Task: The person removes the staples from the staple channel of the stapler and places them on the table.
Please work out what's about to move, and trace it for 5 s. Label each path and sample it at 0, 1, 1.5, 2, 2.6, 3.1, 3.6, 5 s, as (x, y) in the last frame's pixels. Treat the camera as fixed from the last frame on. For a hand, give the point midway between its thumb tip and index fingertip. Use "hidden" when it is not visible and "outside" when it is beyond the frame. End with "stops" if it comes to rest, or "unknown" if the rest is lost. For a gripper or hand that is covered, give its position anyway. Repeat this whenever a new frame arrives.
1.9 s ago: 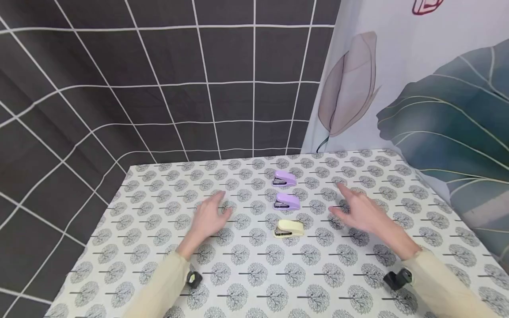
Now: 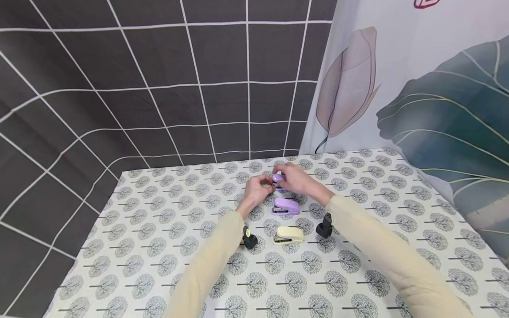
purple stapler: (279, 180) (284, 183) (289, 183) (291, 183) (293, 183) (294, 184) (293, 185) (307, 177)
right hand: (279, 179) (287, 175) (300, 173) (307, 174) (312, 177) (314, 178) (305, 170) (284, 187)

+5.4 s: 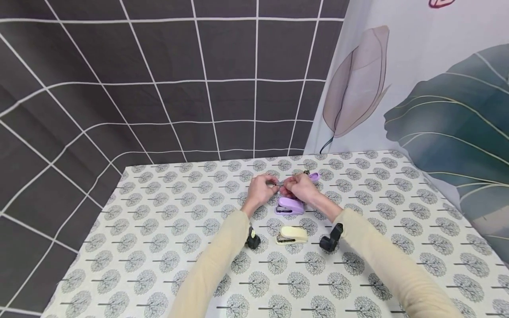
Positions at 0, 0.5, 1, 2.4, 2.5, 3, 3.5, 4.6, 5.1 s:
purple stapler: (312, 177) (312, 176) (312, 176) (290, 185) (290, 185) (296, 185) stops
strip of silver staples: hidden hidden hidden (300, 172) (303, 172) (315, 168) (328, 169) (336, 178) (327, 181)
right hand: (288, 185) (287, 185) (287, 183) (301, 175) (302, 174) (312, 170) (325, 169) (335, 180) (331, 183)

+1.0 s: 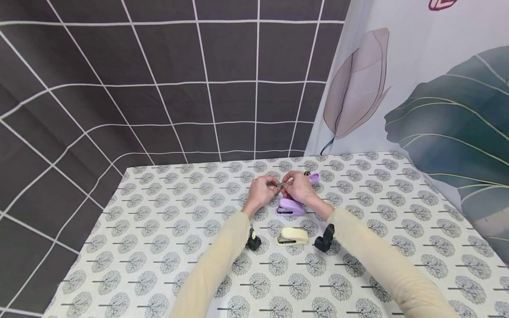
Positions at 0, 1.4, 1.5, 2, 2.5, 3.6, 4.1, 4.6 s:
purple stapler: (313, 178) (291, 186) (291, 186) (297, 186) stops
strip of silver staples: hidden (301, 174) (304, 173) (316, 170) (329, 170) (337, 179) (328, 182) (325, 184)
right hand: (287, 184) (301, 176) (302, 175) (312, 171) (326, 170) (336, 181) (332, 184) (332, 186)

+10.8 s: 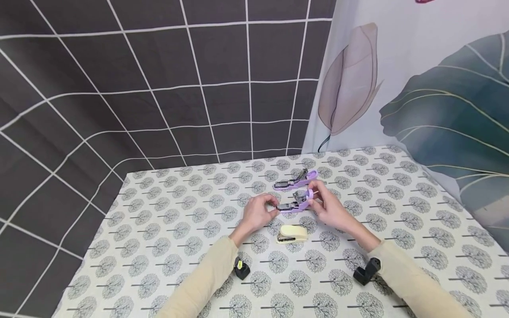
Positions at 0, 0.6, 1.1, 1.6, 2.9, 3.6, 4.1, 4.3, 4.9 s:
purple stapler: (296, 205) (299, 205) (301, 205) (300, 205) (314, 198) stops
right hand: (312, 198) (319, 199) (322, 202) (324, 187) (289, 211) stops

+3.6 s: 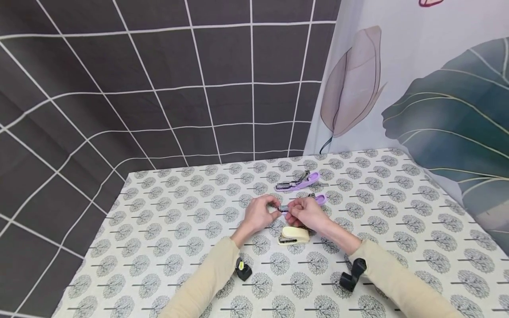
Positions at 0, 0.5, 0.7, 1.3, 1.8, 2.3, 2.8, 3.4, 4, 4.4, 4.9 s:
purple stapler: (317, 200) (318, 199) (318, 199) (318, 200) (317, 200) (317, 200) (318, 200) (317, 199) (318, 199) (290, 209) (296, 209)
strip of silver staples: hidden hidden hidden hidden hidden hidden hidden hidden (285, 203) (294, 200) (308, 195)
right hand: (292, 211) (291, 210) (290, 210) (293, 212) (290, 212) (290, 211) (291, 211) (289, 207) (292, 205) (297, 204) (307, 200)

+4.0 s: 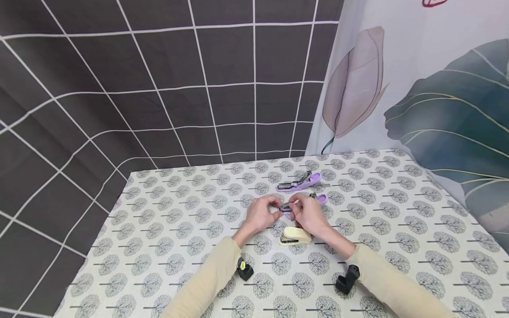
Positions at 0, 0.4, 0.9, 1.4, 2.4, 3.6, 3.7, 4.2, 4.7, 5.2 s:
purple stapler: (320, 200) (291, 210) (297, 209) (303, 206) stops
strip of silver staples: (287, 203) (295, 200) (309, 196) (330, 190) (347, 200) (333, 208) stops
right hand: (293, 206) (299, 204) (309, 200) (329, 193) (347, 201) (342, 208) stops

